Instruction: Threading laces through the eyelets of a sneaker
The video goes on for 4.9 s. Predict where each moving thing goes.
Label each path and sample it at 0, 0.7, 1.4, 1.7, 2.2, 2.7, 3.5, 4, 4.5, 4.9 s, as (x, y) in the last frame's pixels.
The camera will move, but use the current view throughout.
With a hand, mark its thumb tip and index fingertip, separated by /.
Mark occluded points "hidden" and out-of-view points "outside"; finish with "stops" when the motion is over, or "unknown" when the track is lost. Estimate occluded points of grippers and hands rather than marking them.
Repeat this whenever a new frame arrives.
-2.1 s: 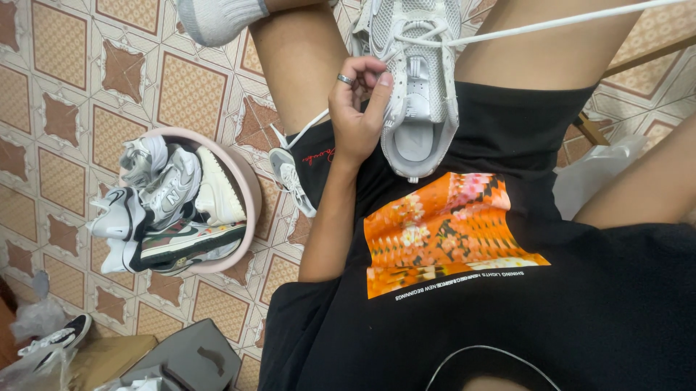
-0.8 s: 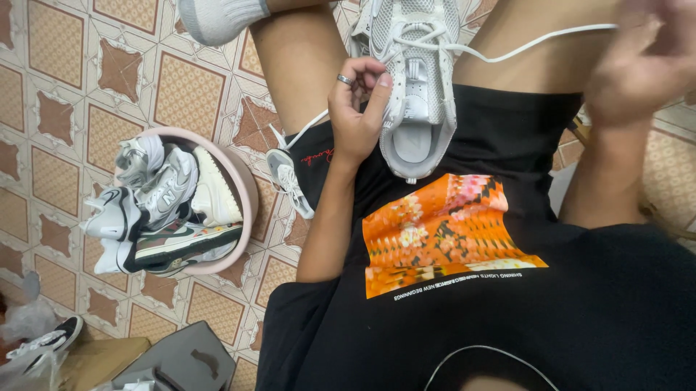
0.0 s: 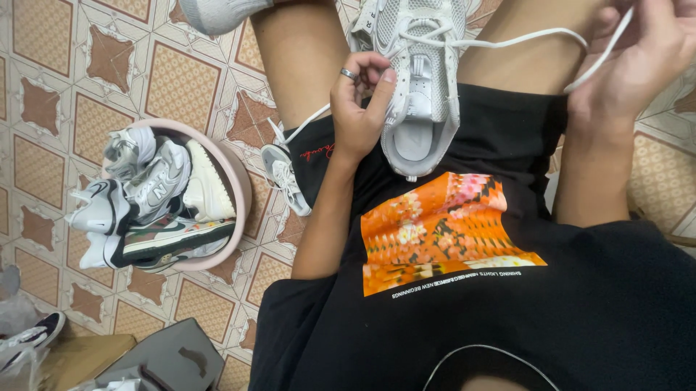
right hand: outside (660, 1)/outside (627, 2)/outside (619, 4)/outside (614, 5)/outside (608, 3)/outside (603, 3)/(577, 9) (598, 4)/(574, 5) (590, 3)/(561, 3) (585, 4)/(558, 5)

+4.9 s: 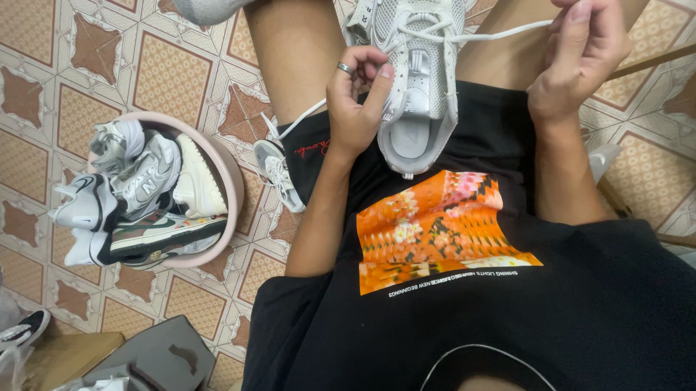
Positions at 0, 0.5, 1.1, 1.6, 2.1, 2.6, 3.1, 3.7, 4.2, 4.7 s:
right hand: (585, 5)/(557, 5) (582, 6)/(552, 6) (580, 5)/(552, 5) (576, 5)/(549, 4) (574, 6)/(547, 6) (570, 5)/(542, 6) (560, 7)/(538, 6) (546, 11)/(525, 11) stops

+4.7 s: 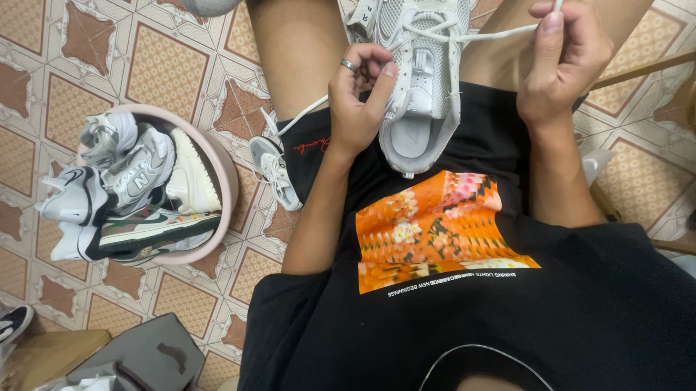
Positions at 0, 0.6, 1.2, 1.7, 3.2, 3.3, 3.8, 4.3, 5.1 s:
white mesh sneaker: (421, 79) (421, 79) (422, 79) (421, 83) (435, 58) stops
left hand: (393, 73)/(391, 63) (393, 71)/(391, 61) (393, 72)/(391, 62) (392, 73)/(392, 62) (446, 108)/(440, 74) (444, 125)/(447, 82) (427, 107)/(432, 93) (437, 124)/(441, 116) (428, 132)/(424, 129)
right hand: (552, 16)/(532, 15) (551, 15)/(532, 14) (551, 16)/(533, 15) (549, 23)/(536, 33) (481, 95)/(467, 103) (460, 108)/(448, 103) (444, 127)/(444, 110) (441, 133)/(439, 126) (450, 140)/(441, 123)

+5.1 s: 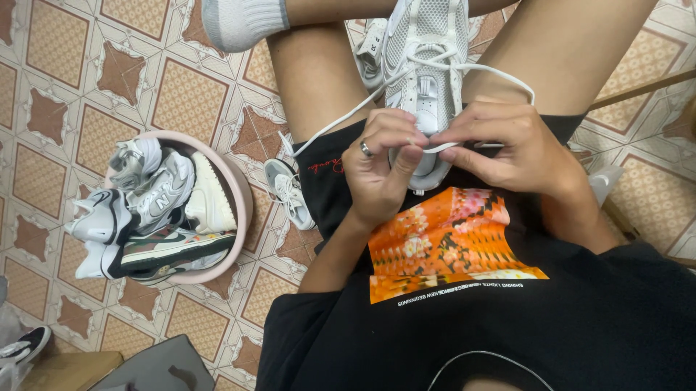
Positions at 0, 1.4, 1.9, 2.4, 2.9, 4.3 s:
white mesh sneaker: (427, 87) (426, 86) (417, 83) (413, 86) stops
white shoelace: (464, 66) (461, 65) (431, 62) (424, 63) stops
left hand: (423, 148)/(420, 146) (413, 104)/(400, 78) (392, 99)/(390, 76) (380, 97)/(385, 79) (383, 98)/(385, 78) (393, 100)/(391, 79)
right hand: (447, 156)/(437, 141) (455, 102)/(449, 96) (415, 94)/(414, 87) (413, 87)/(414, 83) (409, 86)/(410, 83) (422, 90)/(420, 85)

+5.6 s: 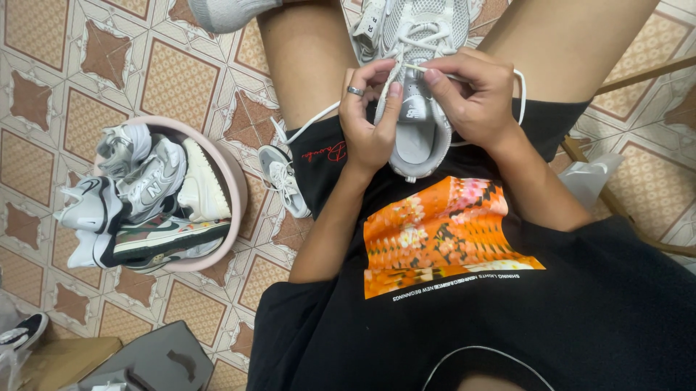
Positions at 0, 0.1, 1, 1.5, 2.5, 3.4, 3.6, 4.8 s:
right hand: (427, 74)/(423, 70) (426, 74)/(424, 69) (426, 75)/(423, 70) (429, 75)/(425, 70) (431, 75)/(427, 69) (431, 76)/(427, 71) (431, 76)/(427, 72) (447, 79)/(440, 74)

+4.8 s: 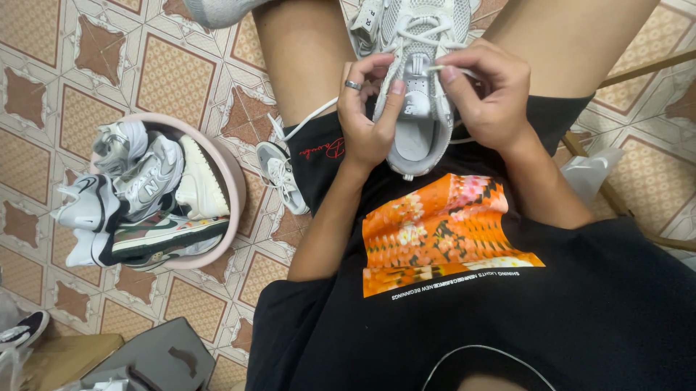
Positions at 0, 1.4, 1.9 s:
white mesh sneaker: (419, 76) (403, 76) (403, 77)
white shoelace: (433, 42) (404, 39) (405, 39)
left hand: (401, 87)/(394, 63) (370, 75)/(378, 58) (376, 79)/(379, 56)
right hand: (445, 73)/(439, 68) (398, 57)/(404, 57) (398, 57)/(403, 60)

